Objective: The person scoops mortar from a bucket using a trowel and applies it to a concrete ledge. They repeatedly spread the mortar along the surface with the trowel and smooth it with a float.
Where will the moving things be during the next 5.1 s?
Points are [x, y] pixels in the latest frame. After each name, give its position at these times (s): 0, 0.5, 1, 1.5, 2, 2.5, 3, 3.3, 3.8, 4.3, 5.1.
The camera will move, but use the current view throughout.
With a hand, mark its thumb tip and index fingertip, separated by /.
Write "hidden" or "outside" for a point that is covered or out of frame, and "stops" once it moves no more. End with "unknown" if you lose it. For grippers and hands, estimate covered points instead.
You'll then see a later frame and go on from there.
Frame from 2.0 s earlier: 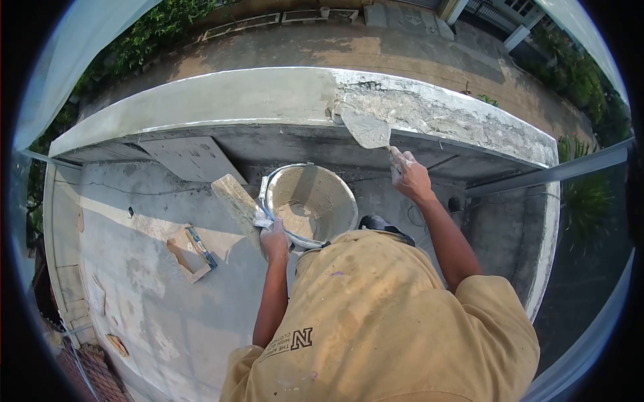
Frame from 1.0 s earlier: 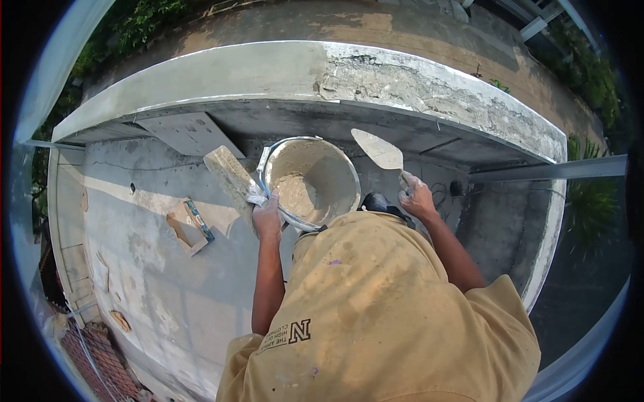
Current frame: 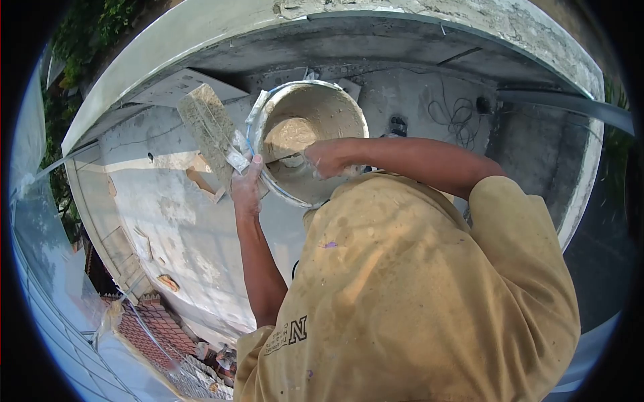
pointed metal trowel: [290, 159] [326, 165] [368, 55] [388, 30] [395, 13] [313, 25] [386, 40] [345, 22] [312, 94] [325, 156] [388, 7]
mortar bucket: [311, 143] [319, 139] [299, 129] [296, 120] [288, 118] [277, 121] [280, 119] [294, 117] [312, 122] [323, 129] [302, 114]
rectangular plastering float: [215, 138] [228, 123] [219, 158] [220, 148] [218, 145] [207, 146] [204, 142] [202, 136] [226, 125] [232, 128] [220, 153]
left hand: [258, 156]/[254, 148] [274, 136]/[270, 132] [254, 150]/[259, 146] [255, 140]/[259, 137] [250, 137]/[256, 136] [239, 139]/[246, 139] [244, 134]/[245, 132] [249, 135]/[244, 134] [286, 139]/[271, 133] [298, 146]/[284, 136] [262, 141]/[261, 136]
right hand: [322, 175]/[322, 169] [362, 170]/[361, 165] [413, 96]/[398, 92] [408, 81]/[409, 56] [391, 67]/[402, 47] [350, 62]/[345, 37] [413, 92]/[416, 67] [375, 81]/[375, 72] [348, 110]/[348, 104] [355, 165]/[355, 159] [419, 57]/[418, 57]

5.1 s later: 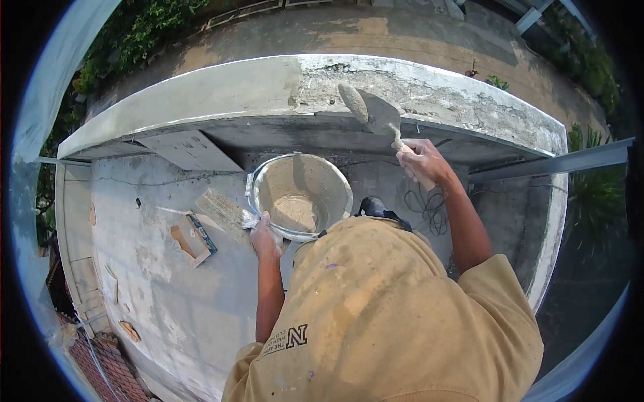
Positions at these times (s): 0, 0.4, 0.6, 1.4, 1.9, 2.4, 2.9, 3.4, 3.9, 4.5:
pointed metal trowel: [379, 116] [374, 120] [378, 140] [318, 116] [313, 112] [318, 138] [319, 119] [398, 118] [417, 128] [348, 110]
mortar bucket: [301, 196] [301, 191] [299, 191] [284, 197] [295, 195] [273, 208] [292, 201] [304, 196] [318, 191] [319, 192]
rectangular plastering float: [226, 216] [227, 204] [225, 203] [215, 208] [223, 207] [208, 233] [222, 209] [231, 204] [244, 188] [243, 192]
left hand: [265, 213]/[263, 209] [269, 205]/[265, 203] [266, 206]/[263, 204] [255, 211]/[252, 208] [263, 211]/[261, 207] [248, 229]/[244, 226] [262, 216]/[260, 212] [273, 209]/[271, 207] [285, 201]/[283, 200] [284, 203]/[280, 203]
right hand: [398, 155]/[397, 155] [382, 162]/[387, 142] [390, 182]/[393, 163] [328, 158]/[334, 138] [326, 153]/[332, 133] [329, 174]/[334, 156] [339, 156]/[341, 133] [404, 159]/[412, 140] [416, 167]/[427, 151] [374, 148]/[371, 126]

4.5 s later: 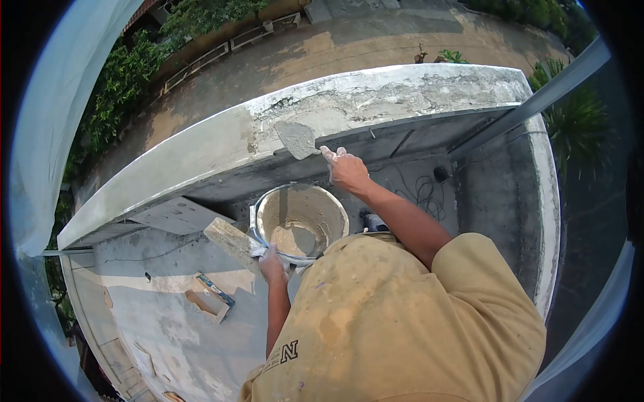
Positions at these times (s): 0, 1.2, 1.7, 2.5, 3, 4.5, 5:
pointed metal trowel: [299, 141] [333, 239] [326, 205] [338, 240] [318, 216] [350, 248] [348, 238]
mortar bucket: [301, 223] [321, 229] [339, 221] [335, 223] [341, 222] [343, 221] [332, 226]
rectangular plastering float: [233, 242] [251, 238] [266, 232] [264, 244] [268, 232] [289, 227] [257, 239]
left hand: [272, 242]/[270, 243] [299, 243]/[287, 242] [316, 241]/[302, 238] [313, 252]/[299, 243] [321, 245]/[307, 235] [335, 241]/[320, 232] [307, 240]/[295, 232]
right hand: [334, 167]/[325, 148] [359, 237]/[357, 235] [354, 225]/[353, 226] [366, 235]/[361, 235] [354, 226]/[352, 225] [371, 246]/[370, 243] [379, 244]/[383, 246]

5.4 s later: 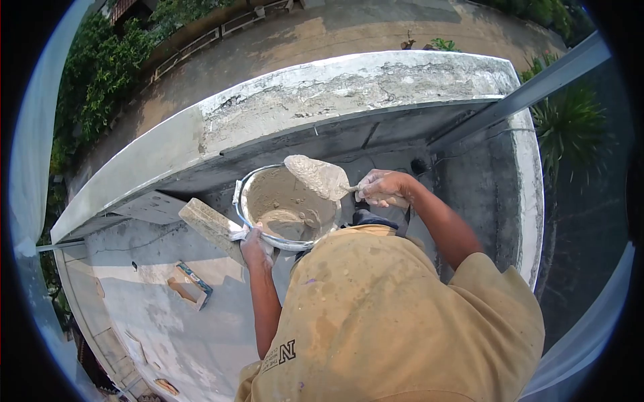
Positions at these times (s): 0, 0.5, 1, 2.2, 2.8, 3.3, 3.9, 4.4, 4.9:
pointed metal trowel: [326, 180] [395, 102] [406, 120] [323, 103] [318, 115] [316, 113] [421, 88] [429, 113] [458, 91]
mortar bucket: [289, 206] [295, 202] [290, 211] [270, 217] [277, 216] [276, 216] [290, 205] [310, 192] [318, 191]
rectangular plastering float: [215, 229] [226, 235] [222, 240] [215, 256] [218, 249] [215, 245] [225, 235] [242, 218] [251, 215]
left hand: [260, 225]/[254, 216] [269, 228]/[264, 224] [264, 235]/[264, 231] [252, 245]/[249, 242] [258, 242]/[257, 239] [257, 240]/[254, 237] [267, 231]/[263, 230] [287, 219]/[282, 218] [296, 213]/[290, 215]
right hand: [362, 197]/[365, 202] [414, 127]/[415, 115] [420, 155]/[421, 147] [343, 133]/[349, 126] [341, 147]/[342, 132] [323, 159]/[329, 158] [429, 106]/[424, 112] [425, 147]/[435, 135] [450, 120]/[446, 122]

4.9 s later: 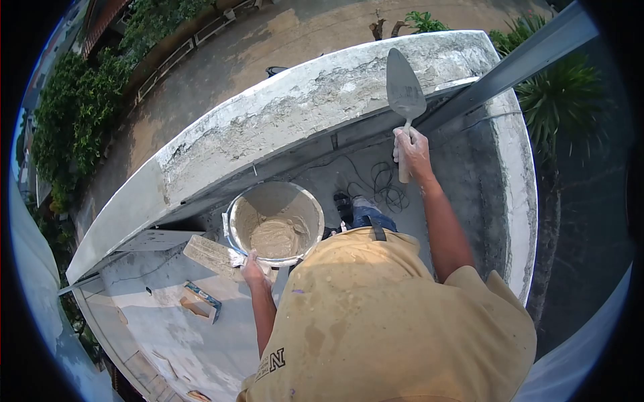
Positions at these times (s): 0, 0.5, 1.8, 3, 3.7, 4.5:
pointed metal trowel: [406, 92] [425, 151] [291, 222] [267, 272] [275, 275] [257, 274]
mortar bucket: [275, 223] [277, 231] [260, 257] [233, 289] [232, 294] [239, 298]
rectangular plastering float: [216, 257] [221, 268] [223, 282] [196, 280] [197, 287] [195, 310]
left hand: [255, 250]/[253, 249] [256, 259]/[260, 256] [249, 277]/[250, 276] [228, 297]/[227, 287] [230, 302]/[229, 294] [243, 321]/[229, 305]
right hand: [398, 132]/[396, 134] [420, 182]/[418, 191] [324, 243]/[334, 243] [288, 275]/[288, 267] [286, 275]/[282, 268] [288, 277]/[286, 272]

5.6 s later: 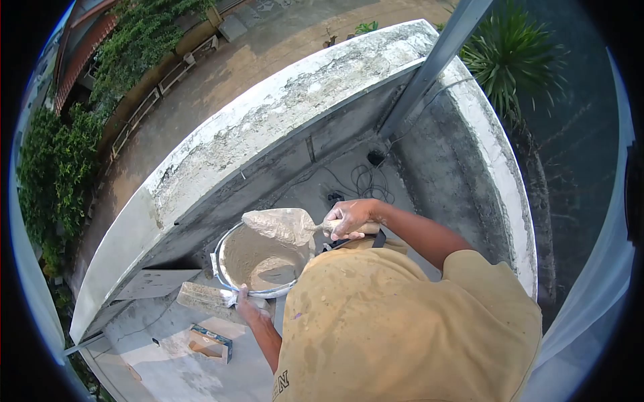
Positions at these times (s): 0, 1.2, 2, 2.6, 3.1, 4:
pointed metal trowel: [290, 226] [411, 43] [380, 55] [364, 52] [326, 83] [328, 83]
mortar bucket: [263, 258] [265, 236] [271, 230] [261, 252] [252, 253] [253, 258]
rectangular plastering float: [211, 300] [229, 288] [236, 284] [232, 305] [224, 305] [221, 305]
left hand: [243, 287]/[241, 281] [256, 263]/[257, 269] [266, 258]/[267, 263] [256, 281]/[260, 284] [244, 281]/[248, 282] [245, 282]/[249, 285]
right hand: [336, 239]/[334, 237] [410, 60]/[411, 67] [410, 78]/[408, 67] [378, 73]/[386, 72] [352, 115]/[355, 107] [347, 95]/[356, 104]

